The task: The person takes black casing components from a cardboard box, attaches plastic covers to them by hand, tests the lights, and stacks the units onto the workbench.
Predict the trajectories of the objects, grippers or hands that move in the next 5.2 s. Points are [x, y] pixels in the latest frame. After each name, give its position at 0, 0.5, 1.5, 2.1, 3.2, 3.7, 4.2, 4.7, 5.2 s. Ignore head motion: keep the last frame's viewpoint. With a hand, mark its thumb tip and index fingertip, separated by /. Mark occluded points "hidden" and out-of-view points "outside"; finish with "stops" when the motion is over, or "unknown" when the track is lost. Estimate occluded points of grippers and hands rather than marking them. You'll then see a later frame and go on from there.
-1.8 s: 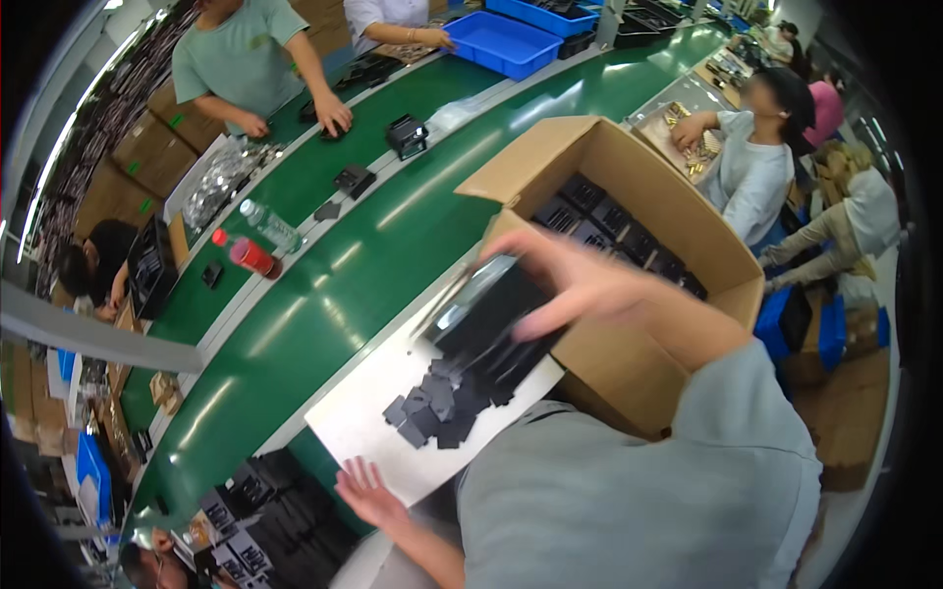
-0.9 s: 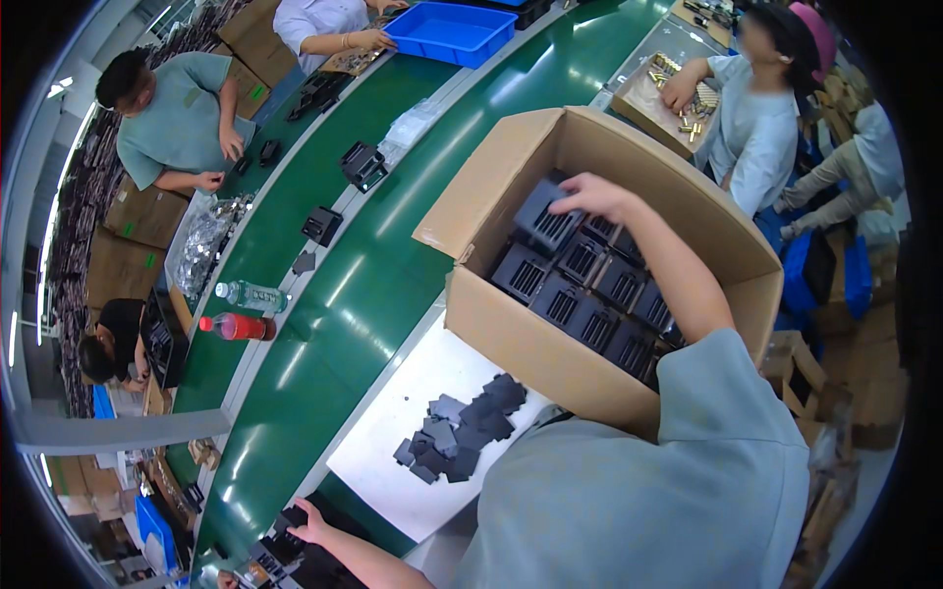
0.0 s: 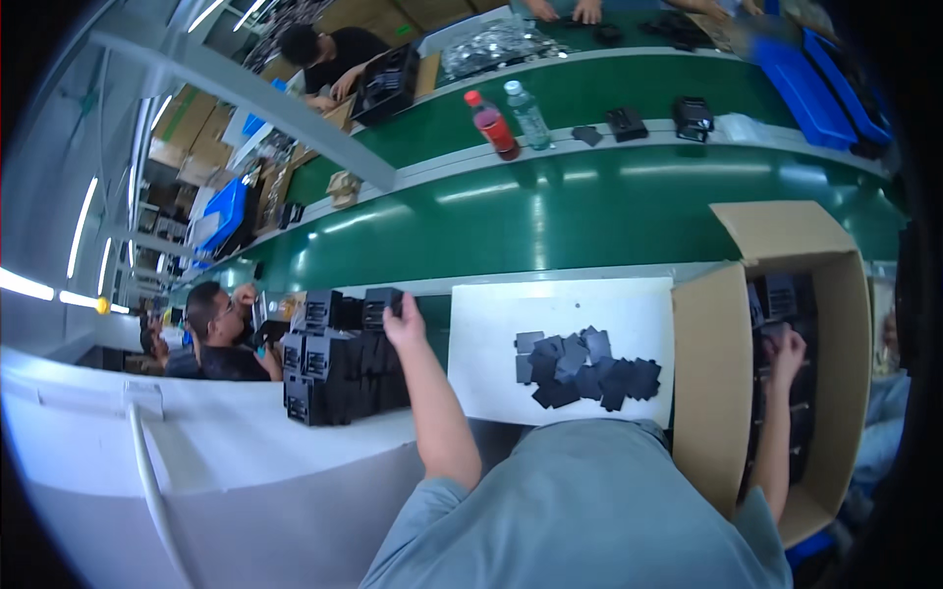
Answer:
black slotted casing: [382, 308] [697, 296] [803, 290] stops
black slotted casing: hidden [387, 315] [372, 314] [479, 290] [812, 352] [799, 349] [788, 347] [779, 345] [779, 345]
black slotted casing: hidden hidden hidden hidden [394, 313] [394, 313] [401, 306] [392, 306] [458, 284]
left hand: [384, 306]/[391, 295] [680, 346]/[670, 294] [361, 313]/[379, 306] [470, 315]/[493, 303] [546, 341]/[550, 338] [403, 337]/[413, 338] [388, 307]/[404, 304] [372, 312]/[385, 313] [443, 294]/[458, 290]
right hand: [790, 323]/[790, 326] [700, 326]/[705, 285] [811, 289]/[821, 290] [785, 321]/[796, 319] [801, 369]/[813, 335] [763, 360]/[775, 349] [768, 370]/[772, 367] [753, 381]/[764, 382] [749, 369]/[752, 369]

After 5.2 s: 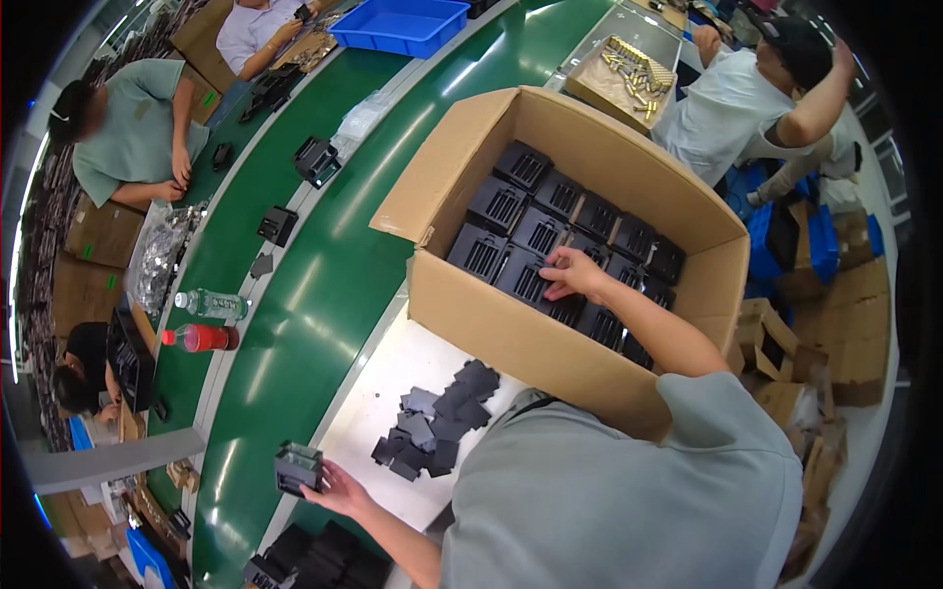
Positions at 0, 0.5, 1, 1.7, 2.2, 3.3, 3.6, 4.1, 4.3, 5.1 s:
black slotted casing: [299, 470] [380, 359] [524, 317] [572, 224] [563, 191] hidden hidden hidden hidden [568, 186]
black slotted casing: [526, 277] [441, 380] [566, 299] [525, 277] stops
black slotted casing: hidden hidden hidden hidden hidden outside outside outside [289, 576] [476, 434]
left hand: [301, 487]/[307, 470] [453, 416]/[381, 399] [531, 375]/[491, 325] [493, 393]/[482, 357] [408, 443]/[407, 431] [344, 536]/[342, 528] [403, 506]/[403, 498] [417, 530]/[411, 520] [404, 534]/[401, 519] [411, 457]/[399, 430]
right hand: [543, 271]/[548, 265] [473, 420]/[460, 335] [567, 314]/[544, 241] [569, 236]/[558, 195] [579, 195]/[550, 164] [386, 354]/[352, 334] [302, 588]/[306, 541] outside/[297, 561] outside/[284, 558] [481, 422]/[487, 396]

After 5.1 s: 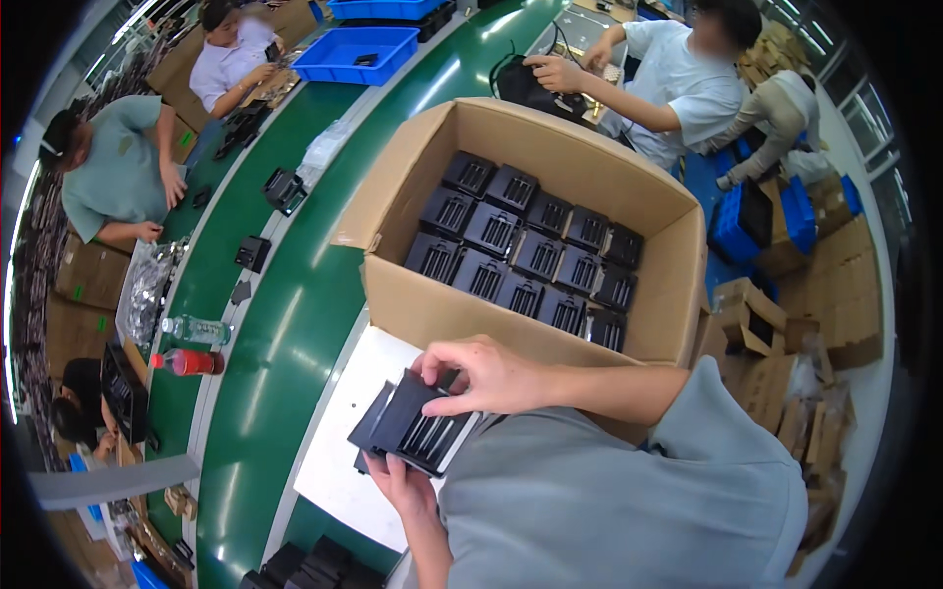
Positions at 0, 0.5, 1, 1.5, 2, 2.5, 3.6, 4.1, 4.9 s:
black slotted casing: [435, 423] [538, 298] [524, 294] hidden hidden hidden hidden hidden hidden
black slotted casing: [383, 423] [390, 399] [416, 391] [513, 238] hidden hidden hidden hidden hidden
left hand: [380, 454]/[370, 430] [360, 428]/[369, 400] [388, 416]/[381, 393] [438, 380]/[435, 352] [335, 522]/[335, 513] [323, 587]/[337, 568] [422, 516]/[423, 507] [421, 519]/[422, 511] [464, 533]/[465, 525]
right hand: [434, 408]/[439, 383] [541, 282]/[541, 269] [522, 286]/[524, 272] [534, 239]/[530, 214] [563, 229]/[563, 217] [513, 172]/[506, 168] [303, 582]/[312, 539] outside/[308, 542] [265, 519]/[236, 519]

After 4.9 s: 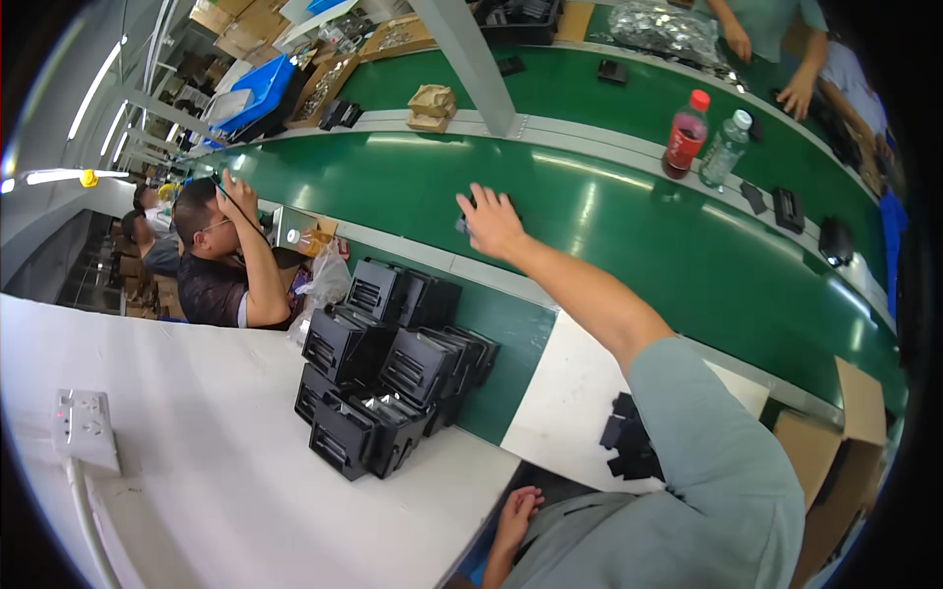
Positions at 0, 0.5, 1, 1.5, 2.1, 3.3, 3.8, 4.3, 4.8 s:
black slotted casing: [469, 225] [502, 284] [645, 466] [683, 504] [704, 545] [794, 534] [792, 518] [795, 516] hidden
left hand: [531, 495]/[535, 489] [550, 471]/[559, 459] [614, 465]/[615, 429] [666, 501]/[672, 457] [679, 547]/[698, 502] [662, 435]/[661, 429] [610, 415]/[606, 409] [597, 418]/[594, 410] [569, 409]/[568, 402]
right hand: [474, 237]/[460, 196] [521, 314]/[492, 278] [636, 516]/[674, 439] [676, 530]/[741, 453] [700, 565]/[730, 537] [805, 530]/[790, 531] [795, 522]/[785, 525] [794, 523]/[782, 530] [820, 523]/[813, 524]

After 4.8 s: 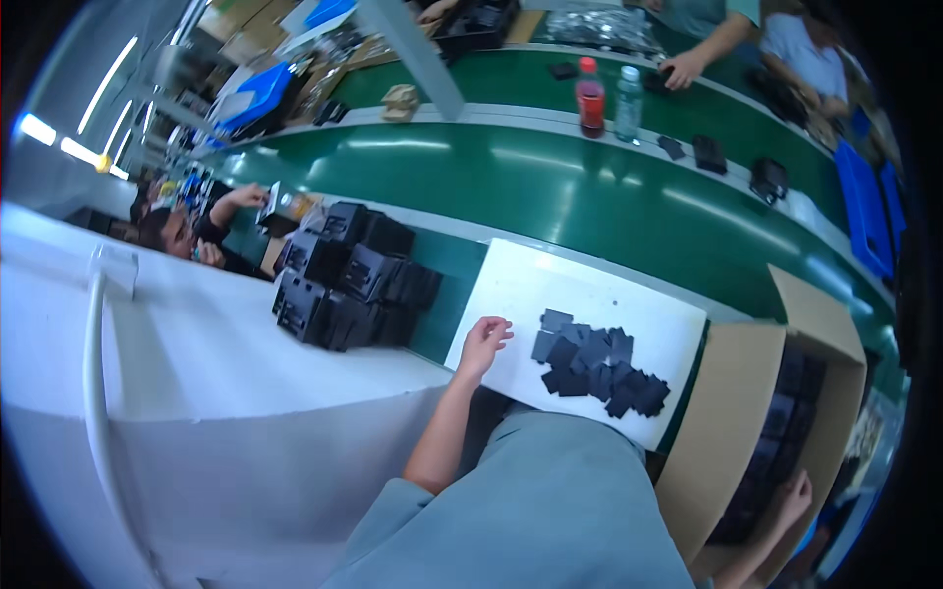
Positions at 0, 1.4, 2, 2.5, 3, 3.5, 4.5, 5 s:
black slotted casing: [368, 272] [386, 272] [498, 324] [752, 521] [702, 497] [702, 491] [720, 502] [720, 502]
black slotted casing: hidden hidden hidden [363, 222] [384, 228] [455, 262] [744, 418] [729, 505]
left hand: [503, 324]/[504, 322] [487, 393]/[493, 390] [467, 333]/[459, 318] [420, 220]/[387, 214] [399, 249]/[374, 234] [410, 265]/[376, 257] [724, 431]/[739, 373] [443, 266]/[456, 265]
right hand: [804, 471]/[797, 474] [392, 274]/[424, 261] [499, 322]/[523, 299] [754, 516]/[771, 509] [699, 497]/[713, 487] [706, 480]/[709, 479] [726, 456]/[773, 433] [740, 507]/[742, 505]

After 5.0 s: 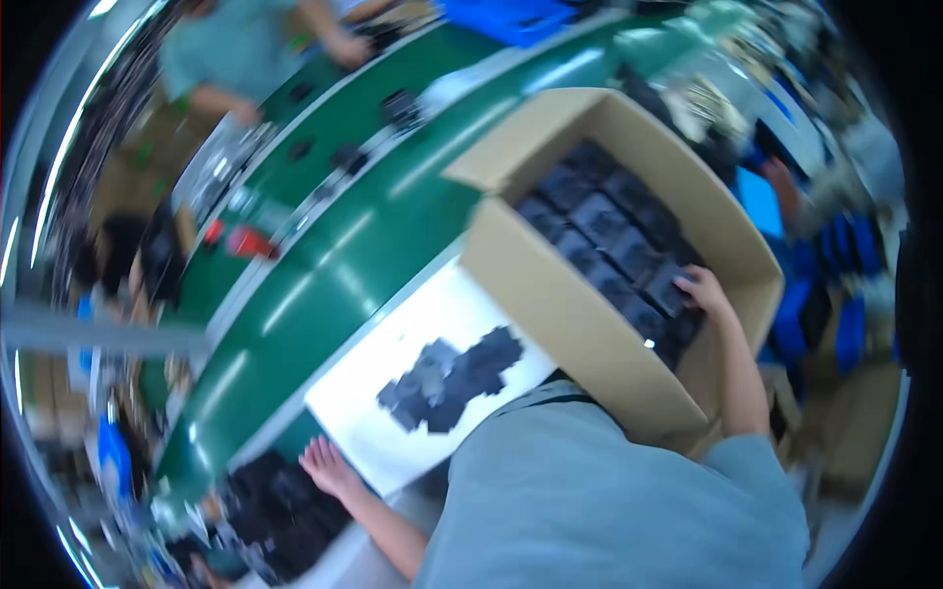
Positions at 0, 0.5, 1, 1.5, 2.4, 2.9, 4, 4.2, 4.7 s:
black slotted casing: hidden hidden hidden hidden [425, 376] [693, 233] [679, 246] [691, 249] [691, 249]
black slotted casing: hidden [293, 496] [299, 489] [305, 482] [377, 371] [407, 366] [446, 347] [490, 338] [701, 303]
left hand: [299, 460]/[308, 447] [303, 483]/[311, 475] [298, 494]/[316, 478] [310, 488]/[323, 477] [350, 448]/[371, 377] [395, 398]/[390, 370] [438, 380]/[417, 344] [481, 374]/[451, 327] [478, 376]/[482, 355]
right hand: [675, 279]/[677, 274] [675, 257]/[680, 250] [689, 226]/[695, 216] [591, 257]/[581, 234] [428, 396]/[418, 334] [701, 234]/[714, 209] [669, 259]/[693, 250] [618, 312]/[618, 262] [706, 302]/[706, 278]

